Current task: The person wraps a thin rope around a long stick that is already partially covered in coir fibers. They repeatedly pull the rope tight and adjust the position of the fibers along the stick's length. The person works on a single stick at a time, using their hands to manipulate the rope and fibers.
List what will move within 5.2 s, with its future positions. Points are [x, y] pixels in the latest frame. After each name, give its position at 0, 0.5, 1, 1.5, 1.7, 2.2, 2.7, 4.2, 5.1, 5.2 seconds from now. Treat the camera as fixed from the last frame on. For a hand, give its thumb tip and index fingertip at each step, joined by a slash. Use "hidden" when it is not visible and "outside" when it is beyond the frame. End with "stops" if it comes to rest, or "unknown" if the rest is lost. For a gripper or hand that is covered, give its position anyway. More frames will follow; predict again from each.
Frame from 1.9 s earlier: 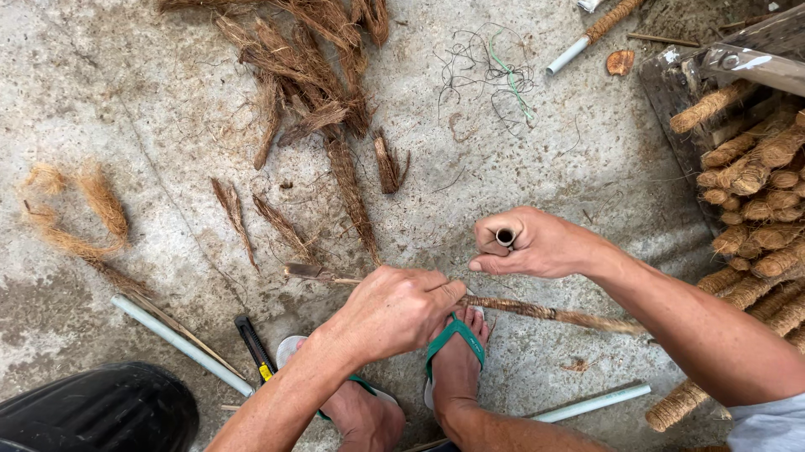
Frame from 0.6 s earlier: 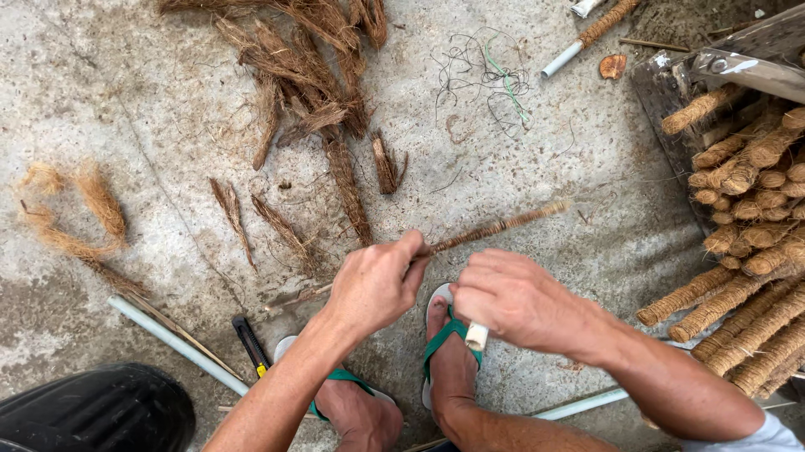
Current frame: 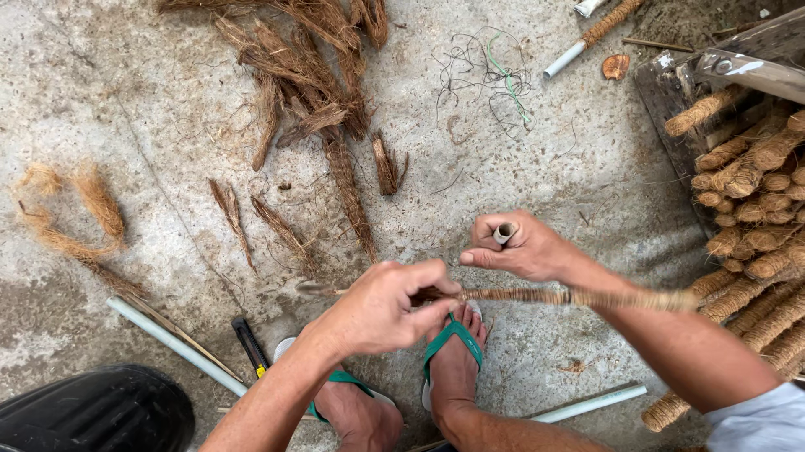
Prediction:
coir-wrapped stick: [484, 295] [451, 206] [463, 213] [475, 220] [481, 208] [471, 199] [475, 192] [461, 199] stops
short white pipe spool of thin rope: [504, 234] [501, 323] [509, 239] [506, 239] [510, 229] [510, 213] [504, 214] [493, 219] [500, 227] [504, 233]
left hand: [450, 309]/[447, 300] [425, 244]/[419, 235] [425, 249]/[425, 241] [436, 252]/[446, 246] [427, 244]/[442, 235] [431, 251]/[440, 230] [430, 255]/[434, 229] [423, 241]/[446, 244] [427, 244]/[439, 266] [427, 244]/[436, 264]
right hand: [463, 259]/[494, 255] [455, 280]/[487, 303] [456, 246]/[448, 216] [457, 249]/[458, 252] [459, 237]/[464, 246] [459, 220]/[452, 214] [453, 221]/[448, 216] [445, 230]/[459, 246] [453, 234]/[453, 240] [455, 249]/[465, 248]

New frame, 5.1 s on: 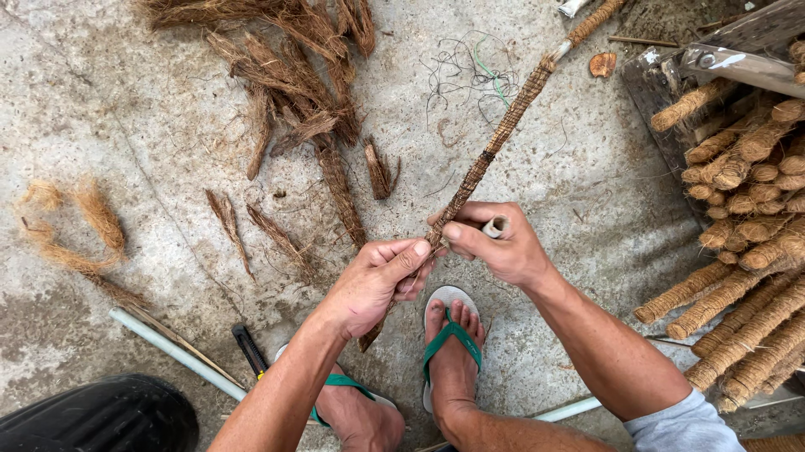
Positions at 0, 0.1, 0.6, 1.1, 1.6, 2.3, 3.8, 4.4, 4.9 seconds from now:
coir-wrapped stick: [458, 201] [456, 203] [462, 209] [459, 213] [431, 194] [397, 208] [472, 251] [405, 225] [422, 264]
short white pipe spool of thin rope: [494, 227] [499, 233] [494, 233] [491, 232] [522, 281] [473, 320] [493, 250] [463, 352] [488, 317]
left hand: [421, 245]/[433, 266] [421, 245]/[430, 265] [425, 249]/[434, 273] [431, 254]/[440, 273] [412, 230]/[430, 238] [390, 223]/[391, 226] [431, 270]/[433, 259] [399, 236]/[395, 224] [415, 280]/[422, 253]
right hand: [447, 234]/[448, 241] [450, 249]/[460, 248] [443, 258]/[471, 257] [442, 248]/[454, 246] [477, 258]/[492, 282] [436, 299]/[470, 316] [458, 259]/[481, 276] [434, 327]/[460, 340] [446, 274]/[481, 294]

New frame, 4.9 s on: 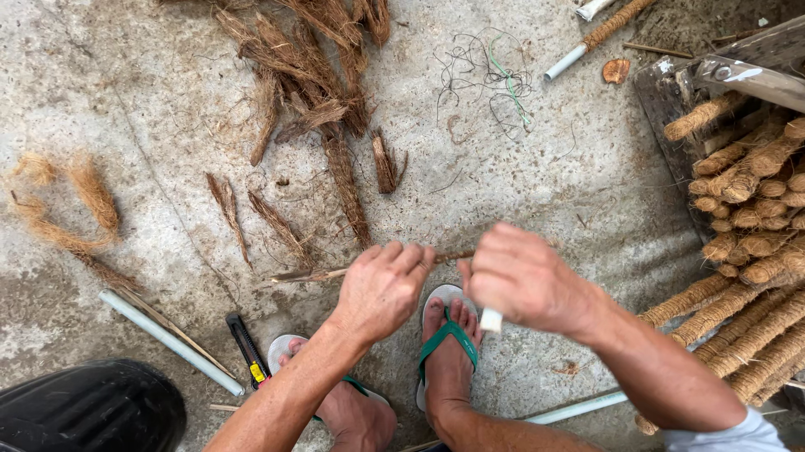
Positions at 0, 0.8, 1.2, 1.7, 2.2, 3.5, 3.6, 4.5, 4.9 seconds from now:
coir-wrapped stick: [425, 261] [429, 204] [402, 206] [400, 228] [441, 280] [396, 209] [397, 212] [459, 211] [414, 188]
short white pipe spool of thin rope: [493, 315] [498, 254] [469, 308] [454, 341] [500, 229] [440, 329] [441, 331] [507, 218] [475, 293]
left hand: [418, 277]/[425, 250] [409, 226]/[404, 214] [394, 220]/[387, 209] [401, 237]/[395, 222] [430, 296]/[444, 274] [390, 221]/[384, 210] [391, 222]/[386, 211] [422, 239]/[428, 218] [402, 207]/[396, 192]
right hand: [453, 272]/[486, 292] [460, 256]/[479, 274] [437, 303]/[467, 316] [437, 329]/[457, 325] [461, 228]/[498, 225] [418, 313]/[439, 321] [418, 322]/[439, 324] [470, 224]/[489, 239] [441, 287]/[467, 303]

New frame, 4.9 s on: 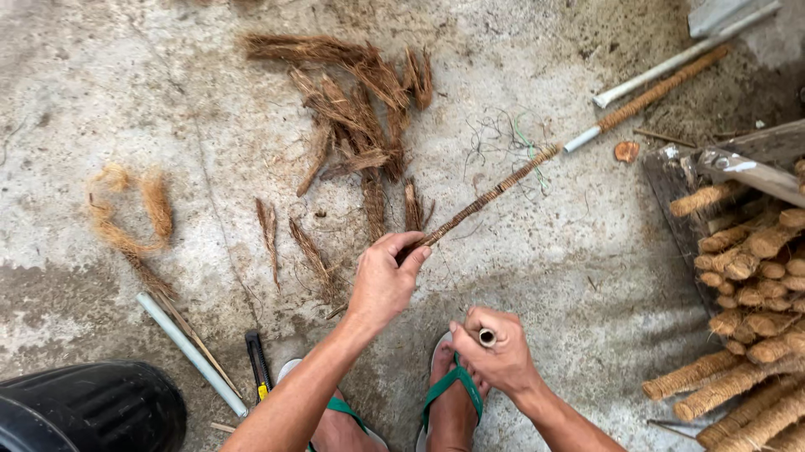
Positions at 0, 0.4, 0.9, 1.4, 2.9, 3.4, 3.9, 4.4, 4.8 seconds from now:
coir-wrapped stick: [438, 234] [436, 245] [476, 308] [442, 209] [447, 193] [447, 238] [485, 284] [449, 207] [453, 222]
short white pipe spool of thin rope: [487, 336] [462, 364] [525, 232] [474, 292] [472, 272] [448, 305] [501, 241] [484, 255] [449, 287]
left hand: [426, 248]/[422, 236] [424, 253]/[427, 242] [442, 311]/[454, 296] [424, 233]/[421, 219] [424, 236]/[421, 217] [432, 249]/[437, 234] [436, 295]/[440, 285] [434, 242]/[435, 226] [434, 244]/[431, 232]
right hand: [455, 328]/[479, 345] [440, 351]/[461, 354] [488, 241]/[521, 244] [438, 287]/[459, 304] [438, 272]/[464, 289] [447, 296]/[458, 300] [462, 263]/[491, 262] [448, 251]/[468, 268] [431, 285]/[449, 295]

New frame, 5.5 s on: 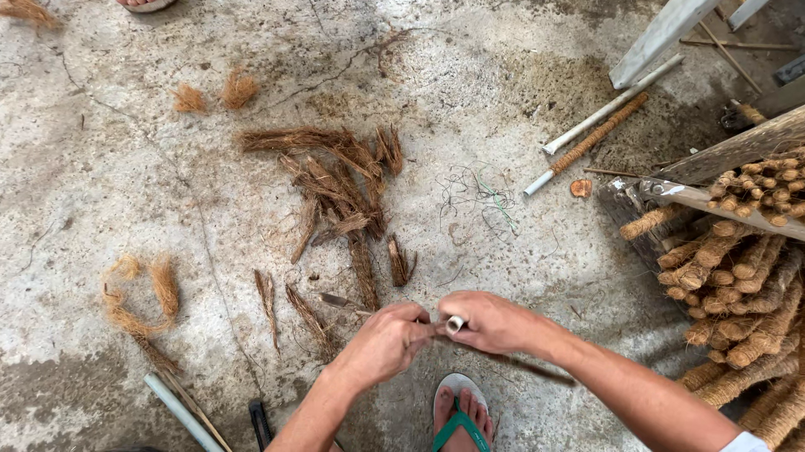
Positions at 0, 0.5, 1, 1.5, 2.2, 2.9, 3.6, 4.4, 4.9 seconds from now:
coir-wrapped stick: [448, 338] [460, 274] [474, 283] [480, 283] [484, 286] [478, 282] [473, 278] [406, 255] [409, 264]
short white pipe spool of thin rope: [454, 325] [477, 292] [492, 299] [491, 304] [497, 305] [495, 302] [490, 303] [469, 337] [438, 378]
left hand: [430, 340]/[439, 336] [438, 305]/[437, 291] [446, 320]/[449, 296] [457, 319]/[455, 298] [438, 320]/[448, 310] [441, 314]/[446, 308] [451, 310]/[445, 295] [395, 280]/[391, 272] [397, 279]/[394, 271]
right hand: [441, 340]/[457, 326] [453, 302]/[460, 299] [463, 303]/[458, 294] [458, 310]/[455, 302] [462, 312]/[459, 302] [461, 303]/[458, 299] [459, 298]/[459, 302] [439, 331]/[465, 346] [424, 367]/[440, 372]

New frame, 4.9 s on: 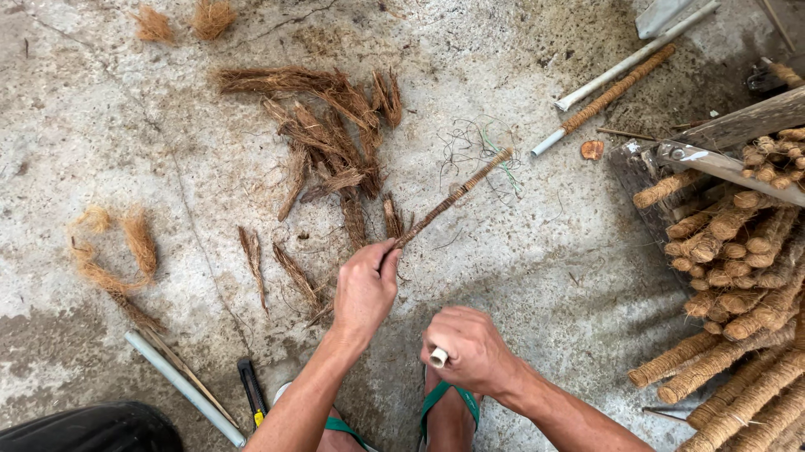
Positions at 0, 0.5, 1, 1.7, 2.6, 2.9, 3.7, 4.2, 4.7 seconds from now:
coir-wrapped stick: [410, 235] [419, 219] [445, 219] [442, 267] [493, 322] [459, 252] [426, 264] [436, 334] [447, 269]
short white pipe spool of thin rope: [439, 357] [475, 373] [534, 345] [456, 397] [514, 260] [497, 296] [460, 375] [487, 309] [482, 290]
left hand: [397, 251]/[393, 243] [407, 254]/[409, 254] [422, 261]/[420, 263] [428, 281]/[422, 277] [449, 328]/[447, 323] [433, 279]/[428, 270] [413, 277]/[411, 283] [417, 338]/[417, 331] [427, 300]/[418, 288]
right hand: [424, 344]/[441, 351] [438, 335]/[465, 356] [486, 313]/[514, 340] [439, 385]/[454, 373] [481, 276]/[513, 277] [469, 297]/[492, 314] [440, 368]/[461, 370] [457, 307]/[488, 309] [455, 295]/[472, 311]

